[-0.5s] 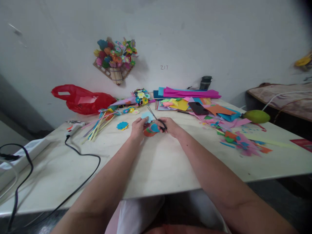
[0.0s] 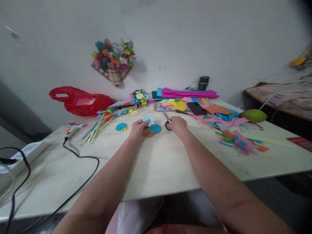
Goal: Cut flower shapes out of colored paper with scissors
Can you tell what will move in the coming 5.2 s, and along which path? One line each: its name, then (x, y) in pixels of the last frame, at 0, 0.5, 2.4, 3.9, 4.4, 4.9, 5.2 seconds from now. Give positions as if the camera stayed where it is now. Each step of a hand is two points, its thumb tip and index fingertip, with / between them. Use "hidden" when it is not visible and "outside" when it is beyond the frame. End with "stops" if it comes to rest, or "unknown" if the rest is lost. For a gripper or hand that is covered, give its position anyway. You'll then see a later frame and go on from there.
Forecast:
black-handled scissors: (167, 120) (166, 123) (170, 124) (166, 121) (160, 118) (159, 119) (159, 122)
pale blue paper flower: (149, 120) (152, 122) (176, 120) stops
right hand: (167, 125)/(170, 123) (164, 119)/(165, 122) (179, 116)/(180, 114) (163, 126)/(165, 123) (156, 123)/(157, 118) (156, 125)/(156, 118) (154, 124)/(157, 126)

